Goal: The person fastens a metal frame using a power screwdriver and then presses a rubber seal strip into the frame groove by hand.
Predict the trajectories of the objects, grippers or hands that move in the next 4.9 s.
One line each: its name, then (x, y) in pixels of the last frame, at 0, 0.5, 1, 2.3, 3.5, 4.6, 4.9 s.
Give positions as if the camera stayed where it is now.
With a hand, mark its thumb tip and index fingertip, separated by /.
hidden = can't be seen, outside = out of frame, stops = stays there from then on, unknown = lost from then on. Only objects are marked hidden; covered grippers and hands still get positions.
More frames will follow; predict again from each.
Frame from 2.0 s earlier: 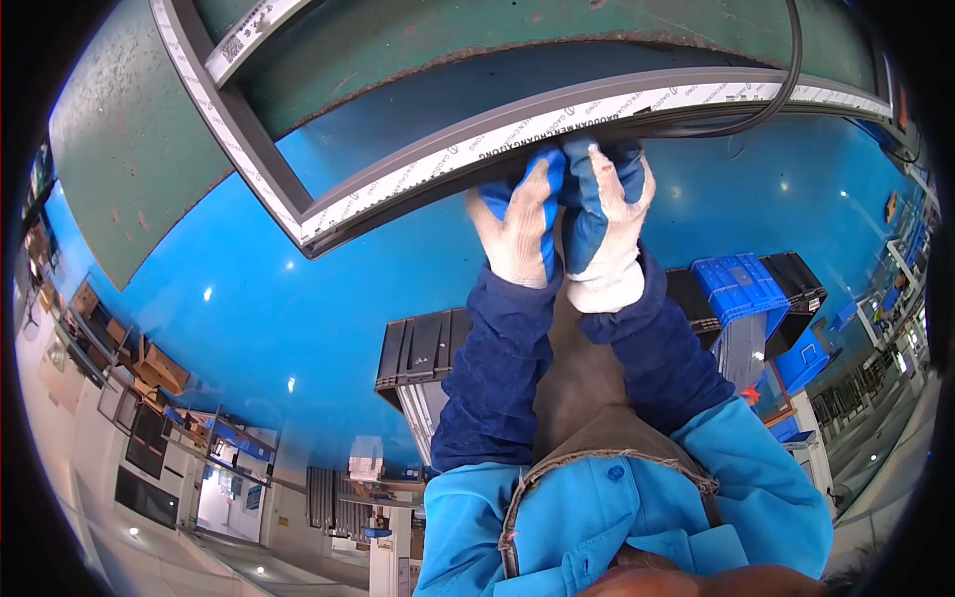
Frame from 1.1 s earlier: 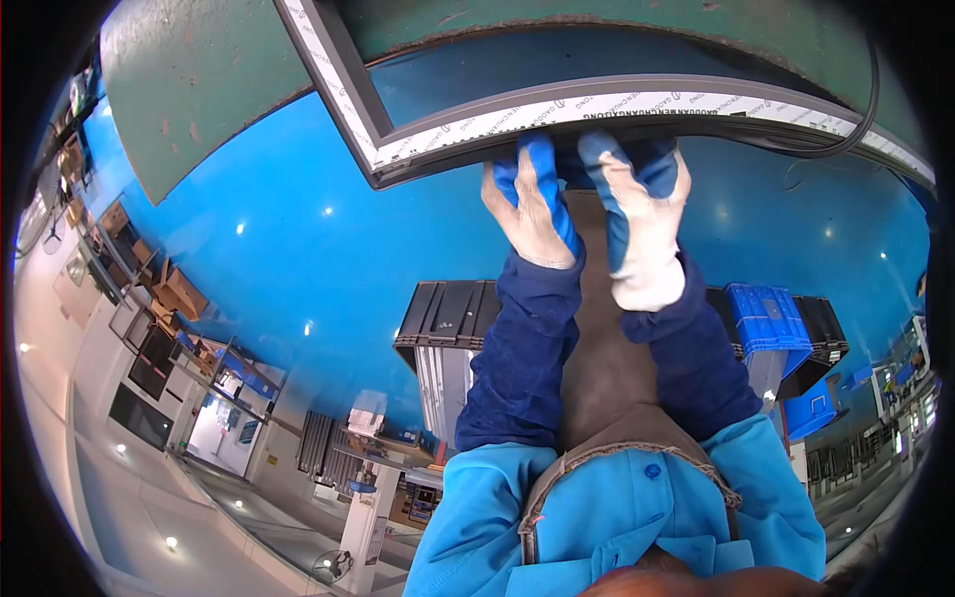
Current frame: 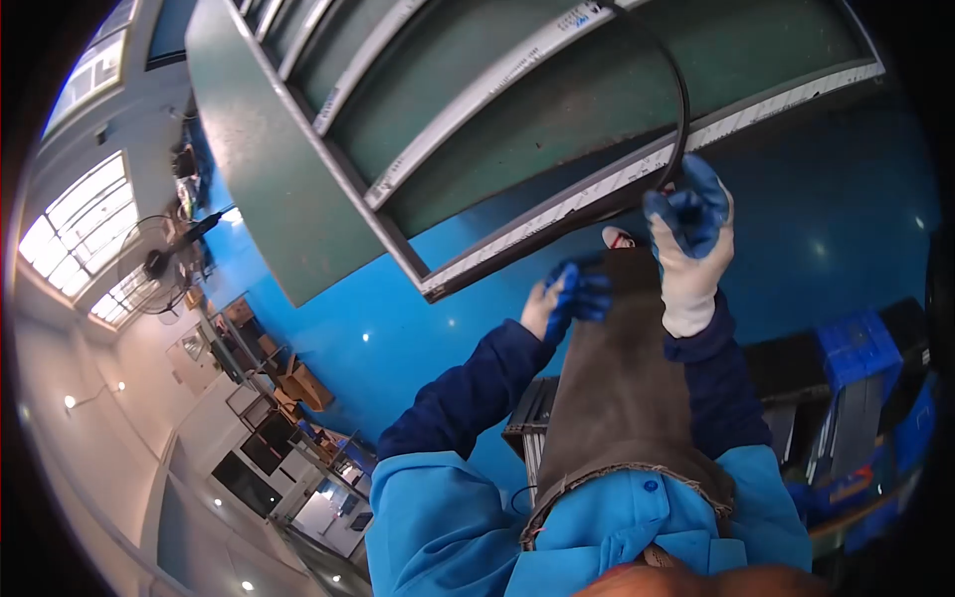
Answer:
black rubber seal strip: (667, 179) (676, 201) (684, 173) (643, 200) (592, 232) (654, 206) (668, 199)
left hand: (570, 265)/(596, 267) (551, 237)/(580, 233) (572, 231)/(592, 218) (605, 238)/(617, 226) (592, 256)/(573, 241) (636, 259)/(622, 229) (661, 243)/(638, 212)
right hand: (653, 214)/(689, 172) (706, 183)/(742, 146) (819, 132)/(815, 102) (641, 207)/(642, 187) (596, 236)/(604, 213) (670, 199)/(672, 182) (673, 184)/(684, 165)

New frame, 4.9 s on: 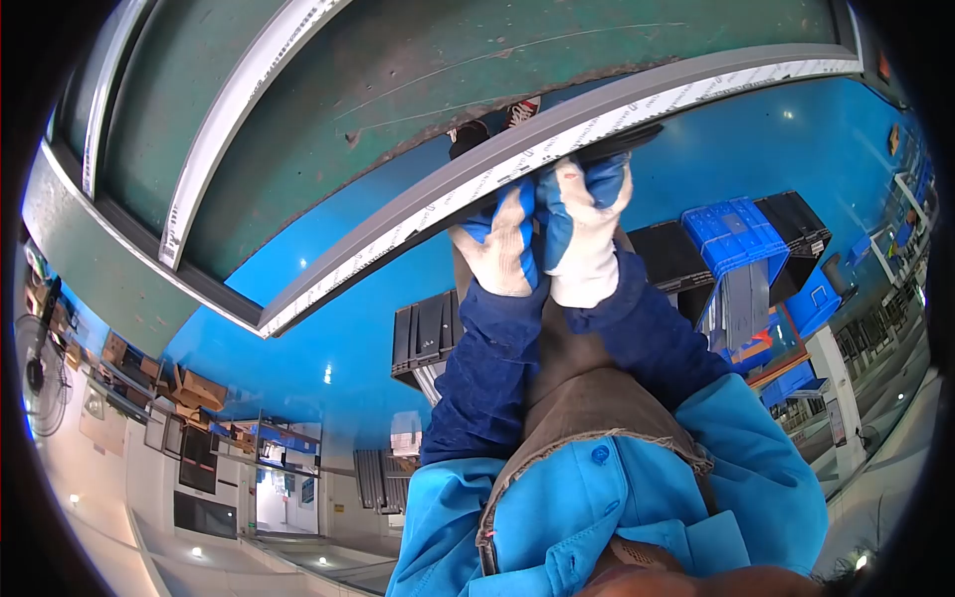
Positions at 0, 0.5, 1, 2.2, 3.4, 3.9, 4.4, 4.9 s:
black rubber seal strip: (537, 172) (563, 153) (563, 191) (535, 201) (560, 174) (627, 151) (648, 143) (643, 135)
left hand: (526, 215)/(493, 182) (553, 198)/(508, 158) (455, 224)/(503, 179) (531, 230)/(512, 204) (542, 210)/(522, 181) (591, 195)/(587, 162) (591, 185)/(584, 161) (594, 185)/(586, 163)
right hand: (549, 164)/(566, 137) (580, 156)/(597, 129) (599, 181)/(602, 140) (573, 199)/(563, 165) (565, 182)/(588, 145) (648, 161)/(674, 124) (661, 164)/(676, 123) (641, 164)/(657, 138)

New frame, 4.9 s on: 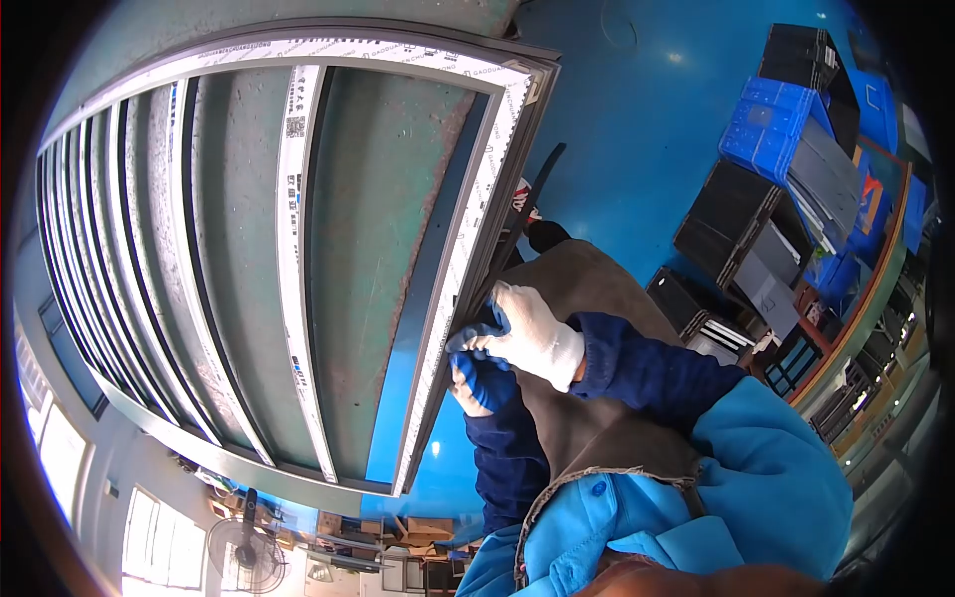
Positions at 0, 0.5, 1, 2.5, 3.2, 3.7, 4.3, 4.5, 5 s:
black rubber seal strip: (485, 287) (472, 319) (474, 309) (485, 258) (484, 269) (485, 272) (488, 259) (480, 269) (486, 257)
left hand: (480, 352)/(476, 331) (487, 340)/(481, 320) (501, 320)/(481, 308) (475, 284)/(488, 249) (503, 272)/(497, 264) (511, 261)/(502, 248) (527, 244)/(501, 237) (509, 248)/(492, 236) (473, 292)/(480, 266)
right hand: (475, 335)/(474, 303) (495, 323)/(483, 294) (481, 304)/(469, 284) (528, 183)/(511, 177) (506, 207)/(495, 188) (518, 213)/(509, 195) (509, 207)/(495, 182) (525, 203)/(508, 174) (542, 166)/(532, 142)

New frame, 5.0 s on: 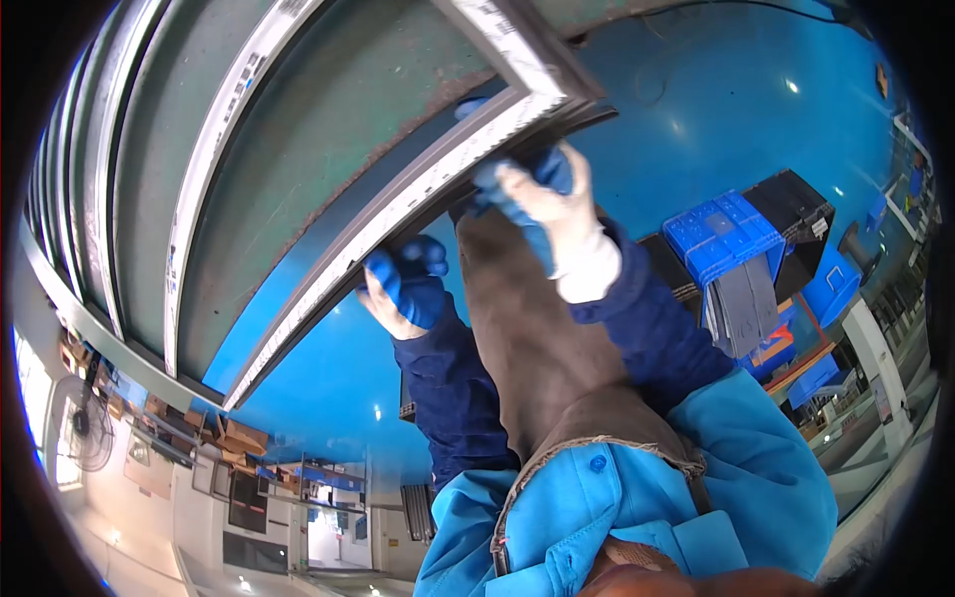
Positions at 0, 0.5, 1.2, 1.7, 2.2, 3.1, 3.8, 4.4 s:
black rubber seal strip: (403, 234) (393, 240) (430, 212) (405, 234) (485, 164) (466, 188) (484, 167) (390, 248)
left hand: (373, 258)/(392, 233) (409, 253)/(428, 238) (531, 183)/(543, 151) (518, 190)/(521, 164) (478, 213)/(481, 187) (456, 230)/(448, 223) (466, 221)/(473, 204) (469, 273)/(441, 252)
right hand: (509, 179)/(516, 152) (499, 176)/(500, 145) (576, 140)/(582, 95) (542, 136)/(566, 80) (530, 151)/(521, 112) (562, 149)/(551, 124) (540, 139)/(535, 118) (470, 193)/(462, 171)

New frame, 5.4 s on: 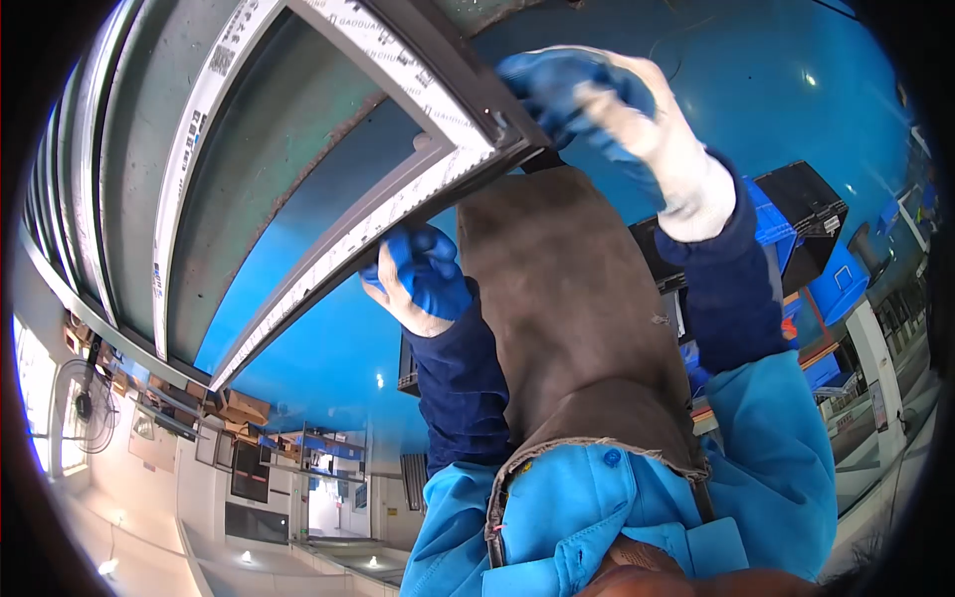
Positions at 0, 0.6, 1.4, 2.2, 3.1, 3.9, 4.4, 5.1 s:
black rubber seal strip: (388, 237) (425, 221) (397, 225) (399, 235) hidden (359, 257) (372, 275) (376, 242)
left hand: (400, 234)/(401, 218) (448, 188)/(517, 149) (451, 191)/(528, 154) (507, 179)/(531, 157) (507, 110)/(548, 83) (382, 219)/(391, 173) (363, 309)/(385, 280) (414, 260)/(416, 240)
right hand: (579, 85)/(544, 62) (519, 135)/(497, 110) (560, 124)/(551, 113) (544, 132)/(568, 122) (542, 197)/(540, 149) (471, 228)/(483, 189) (466, 184)/(466, 159) (489, 209)/(478, 188)

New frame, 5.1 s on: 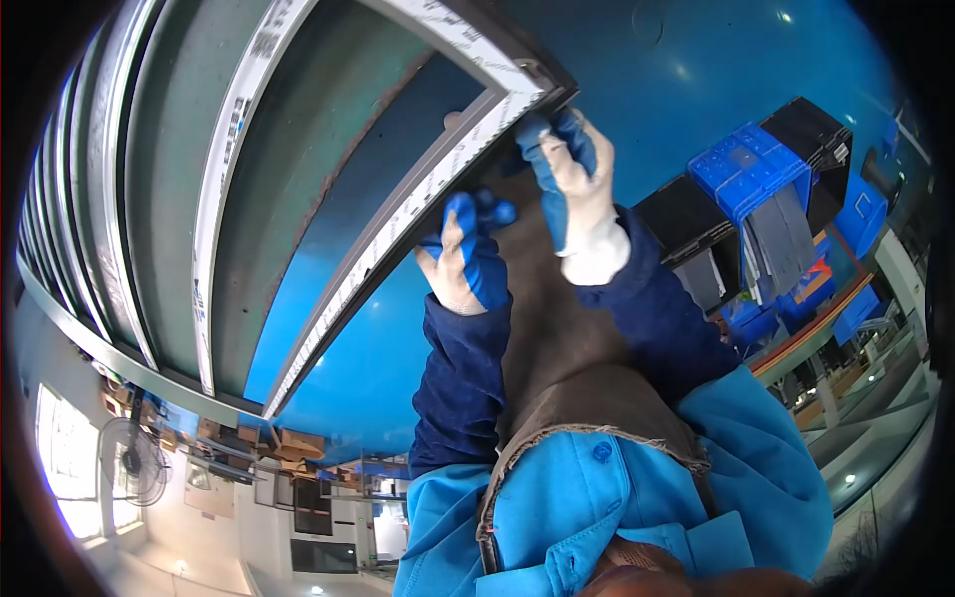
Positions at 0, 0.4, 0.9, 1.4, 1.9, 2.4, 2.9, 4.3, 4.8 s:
black rubber seal strip: (418, 234) (392, 229) stops
left hand: (470, 221)/(467, 203) (502, 193)/(494, 170) (530, 144)/(539, 116) (537, 132)/(539, 102) (529, 123)/(526, 100) (531, 116)/(507, 116) (393, 262)/(398, 240) (298, 389)/(299, 385) (305, 388)/(305, 375)
right hand: (540, 147)/(526, 129) (598, 109)/(577, 83) (535, 47)/(522, 26) (566, 41)/(540, 28) (552, 40)/(564, 58) (539, 61)/(525, 51) (509, 49)/(494, 37) (308, 382)/(312, 366) (322, 369)/(318, 362)

